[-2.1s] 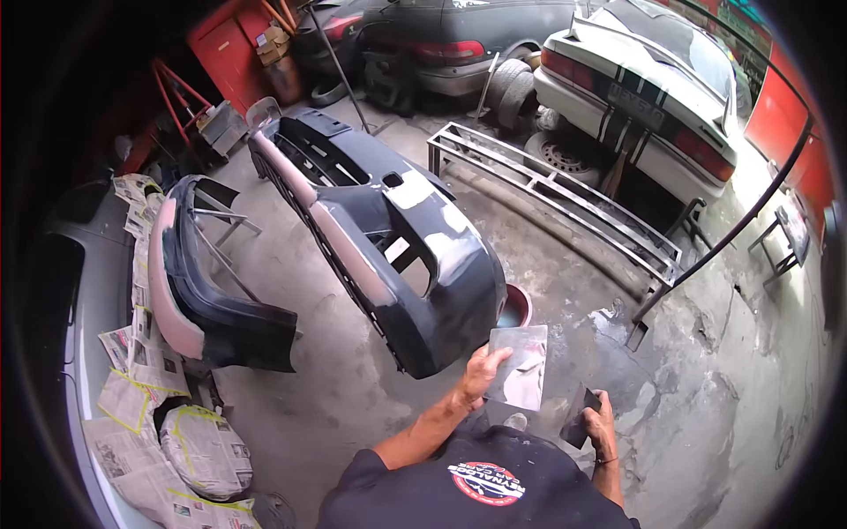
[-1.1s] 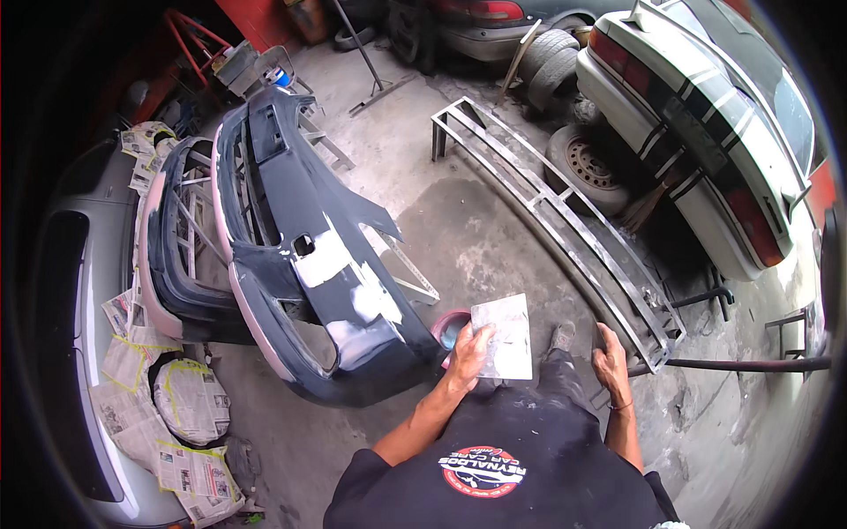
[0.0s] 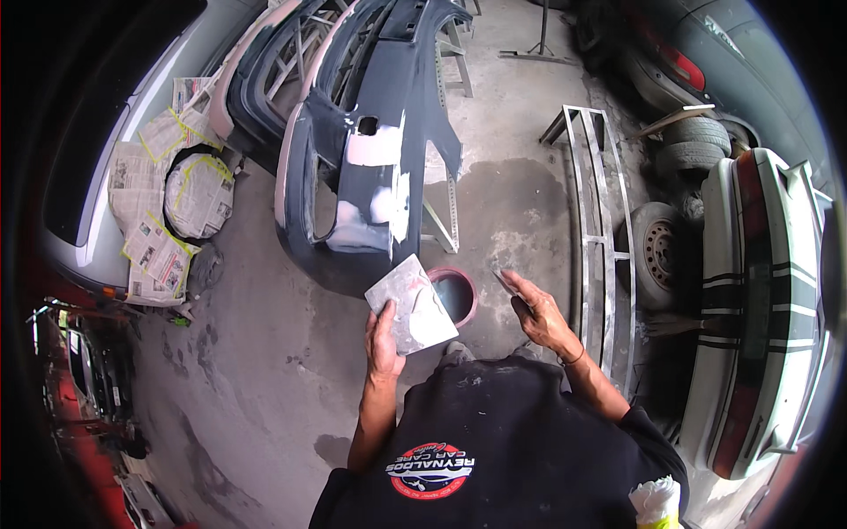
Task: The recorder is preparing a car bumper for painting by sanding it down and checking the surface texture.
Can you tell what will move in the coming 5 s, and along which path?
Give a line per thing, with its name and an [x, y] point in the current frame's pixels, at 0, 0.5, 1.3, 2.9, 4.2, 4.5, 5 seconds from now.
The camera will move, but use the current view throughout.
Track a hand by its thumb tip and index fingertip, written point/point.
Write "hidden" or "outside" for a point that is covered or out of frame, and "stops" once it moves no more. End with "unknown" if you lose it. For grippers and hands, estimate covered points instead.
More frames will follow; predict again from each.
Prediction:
metal putty spreader with red stain: [412, 305] [396, 277] [470, 242] [553, 255] [518, 206] [453, 235] [501, 215]
plain metal putty spreader: [507, 284] [440, 278] [512, 218] [487, 153] [545, 211] [527, 152] [539, 157]
left hand: [391, 304]/[394, 290] [381, 284]/[389, 274] [444, 249]/[432, 240] [517, 244]/[515, 244] [514, 211]/[517, 196] [429, 247]/[431, 226] [487, 219]/[470, 218]
right hand: [516, 307]/[506, 274] [471, 317]/[423, 298] [537, 224]/[507, 227] [512, 166]/[486, 154] [514, 172]/[508, 176] [533, 139]/[522, 138] [553, 168]/[546, 190]

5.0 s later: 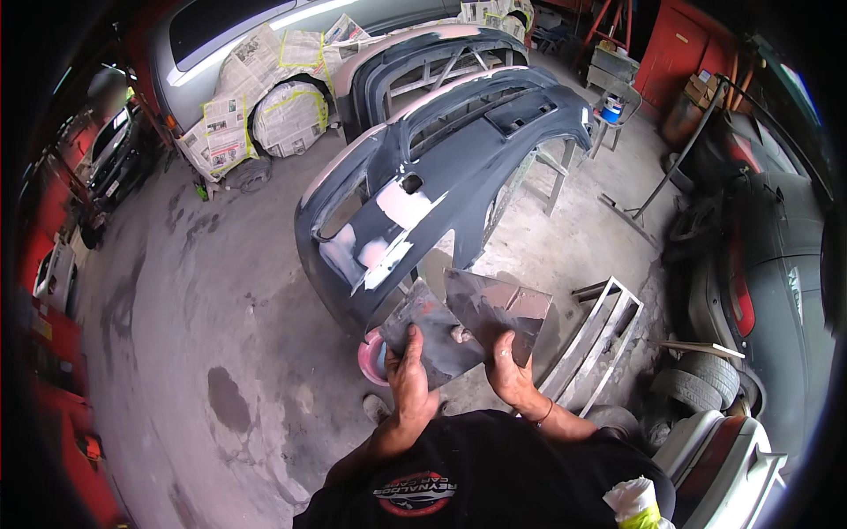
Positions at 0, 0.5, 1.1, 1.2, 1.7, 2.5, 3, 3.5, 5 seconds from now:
metal putty spreader with red stain: [431, 335] [429, 323] [374, 278] [371, 288] [379, 302] [410, 331] [416, 365] [393, 360] [398, 339]
plain metal putty spreader: [498, 315] [485, 335] [479, 355] [486, 347] [445, 349] [526, 312] [447, 329] [437, 333] [512, 329]
left hand: [414, 328]/[410, 317] [422, 320]/[413, 298] [346, 280]/[352, 264] [333, 289]/[335, 267] [346, 320]/[346, 285] [392, 319]/[407, 309] [418, 357]/[451, 355] [405, 347]/[431, 346] [392, 319]/[394, 304]
right hand: [499, 332]/[482, 345] [479, 345]/[462, 340] [484, 359]/[476, 336] [492, 350]/[485, 325] [446, 387]/[423, 360] [516, 347]/[509, 326] [471, 346]/[444, 323] [454, 367]/[424, 345] [511, 309]/[518, 291]

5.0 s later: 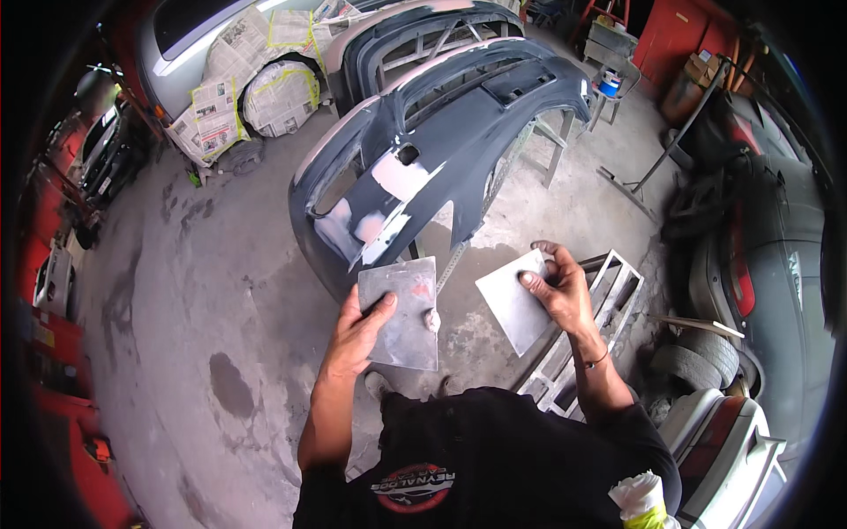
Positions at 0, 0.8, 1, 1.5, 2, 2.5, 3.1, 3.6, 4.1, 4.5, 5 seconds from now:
metal putty spreader with red stain: [400, 313] [406, 309] [412, 321] [450, 317] [415, 268] [405, 300] [442, 328] [422, 317] [378, 313] [413, 305] [434, 291]
plain metal putty spreader: [517, 302] [618, 344] [674, 417] [534, 330] [519, 298] [439, 310] [480, 259] [449, 348] [488, 279] [476, 302] [477, 336]
left hand: [392, 294]/[395, 277] [400, 293]/[377, 283] [410, 312]/[395, 302] [448, 299]/[446, 297] [393, 265]/[394, 246] [387, 310]/[405, 281] [428, 312]/[444, 303] [408, 303]/[421, 297] [359, 306]/[360, 289] [401, 302]/[398, 293] [432, 287]/[425, 271]
right hand: [516, 281]/[523, 261] [626, 320]/[621, 296] [686, 411]/[686, 414] [527, 367]/[533, 340] [527, 321]/[525, 287] [437, 340]/[427, 291] [487, 234]/[475, 250] [436, 310]/[435, 280] [491, 292]/[492, 273] [468, 319]/[461, 298] [467, 338]/[461, 322]

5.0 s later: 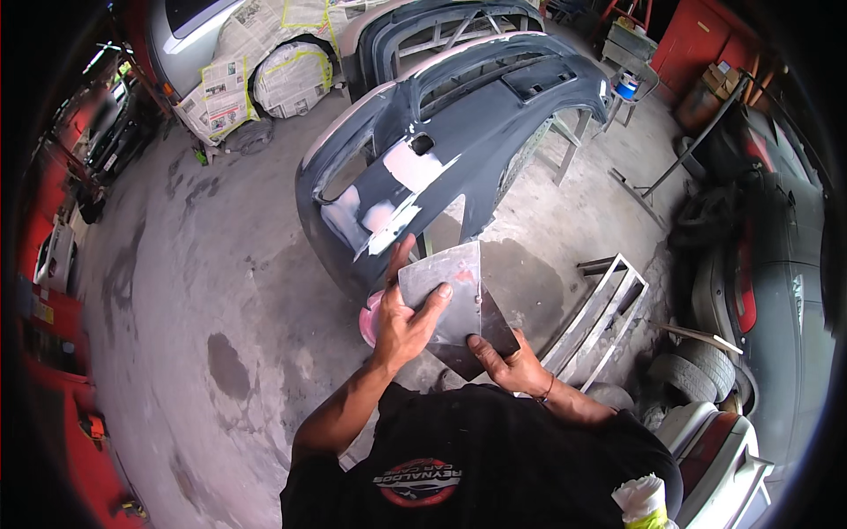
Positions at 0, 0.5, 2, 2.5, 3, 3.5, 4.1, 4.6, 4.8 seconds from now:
metal putty spreader with red stain: [443, 292] [381, 272] [416, 315] [428, 297] [418, 315] [460, 282] [525, 232] [562, 186] [557, 190]
plain metal putty spreader: [484, 341] [508, 305] [541, 235] [422, 354] [504, 276] [467, 327] [543, 228] [583, 202] [565, 183]
left hand: [442, 289]/[435, 270] [365, 263]/[353, 241] [403, 303]/[398, 280] [389, 309]/[436, 309] [404, 322]/[401, 305] [445, 291]/[461, 282] [534, 240]/[531, 221] [562, 176]/[571, 177] [554, 152]/[560, 154]
right hand: [474, 343]/[469, 325] [503, 332]/[501, 296] [534, 248]/[526, 226] [449, 378]/[417, 340] [503, 277]/[503, 260] [462, 354]/[466, 316] [549, 235]/[543, 224] [594, 183]/[583, 189] [578, 182]/[569, 180]

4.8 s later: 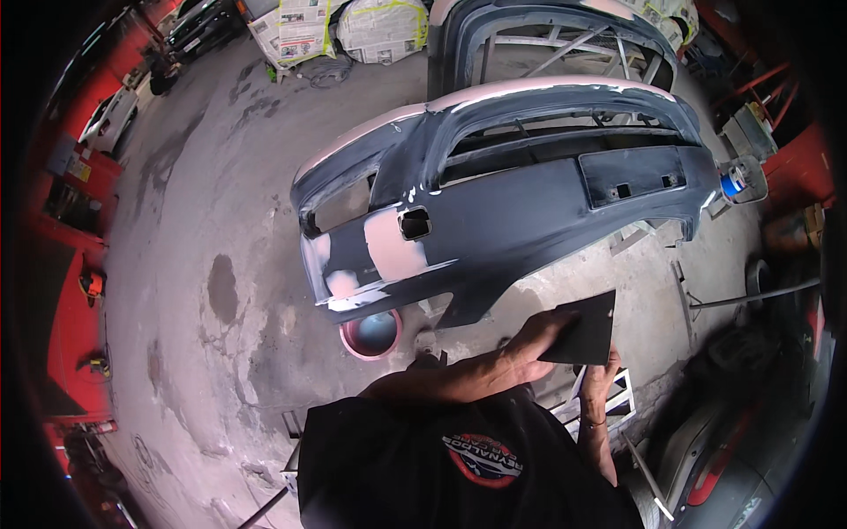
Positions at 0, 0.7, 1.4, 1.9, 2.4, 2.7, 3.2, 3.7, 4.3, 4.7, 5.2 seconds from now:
metal putty spreader with red stain: [548, 363] [505, 370] [363, 378] [289, 376] [283, 384] [283, 377] [305, 371] [307, 347] [343, 344] [357, 335] [407, 337]
plain metal putty spreader: [582, 331] [511, 305] [310, 330] [233, 336] [231, 345] [230, 337] [261, 345] [264, 307] [302, 290] [319, 284] [366, 245]
black-framed eyeglasses: hidden hidden hidden hidden hidden hidden [224, 186] outside hidden hidden hidden
left hand: [578, 313]/[588, 313] [484, 377]/[482, 355] [342, 395]/[347, 380] [268, 397]/[266, 374] [266, 402]/[263, 384] [263, 397]/[260, 375] [288, 382]/[288, 367] [286, 359]/[289, 343] [317, 347]/[323, 332] [335, 339]/[342, 326] [373, 331]/[381, 300]
right hand: [595, 342]/[592, 325] [547, 322]/[545, 308] [477, 169]/[461, 181] unknown

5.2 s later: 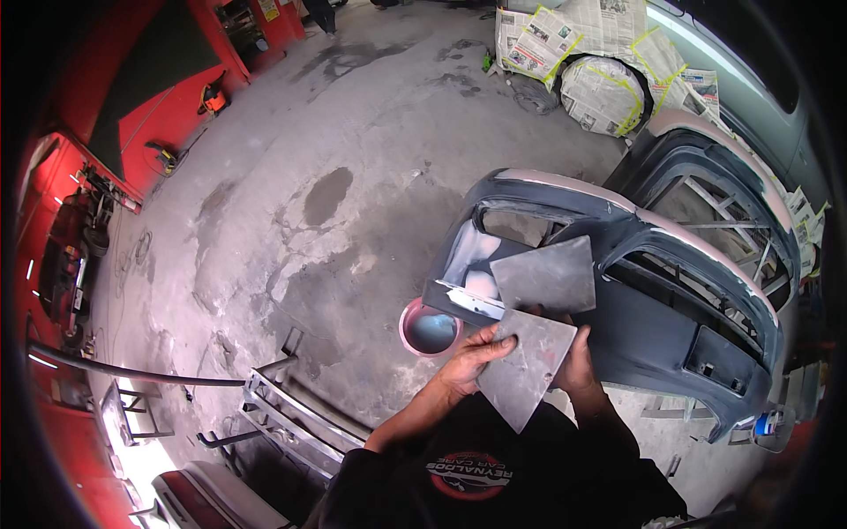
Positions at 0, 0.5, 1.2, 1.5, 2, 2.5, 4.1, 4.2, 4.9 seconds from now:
metal putty spreader with red stain: [525, 366] [484, 355] [456, 353] [458, 354] [458, 357] [464, 352] stops
plain metal putty spreader: [545, 278] [647, 254] [614, 264] [616, 246] [599, 236] [611, 262] [599, 270] [599, 270] [594, 276]
left hand: [507, 343]/[525, 324] [467, 346]/[472, 326] [433, 353]/[439, 342] [437, 353]/[443, 343] [439, 357]/[442, 345] stops
right hand: [583, 323]/[536, 305] [637, 274]/[631, 260] [609, 284]/[608, 280] [612, 266]/[611, 265] [598, 254]/[597, 253] [609, 288]/[608, 281] [598, 285]/[599, 285] [597, 284]/[599, 285] [594, 277]/[592, 269]

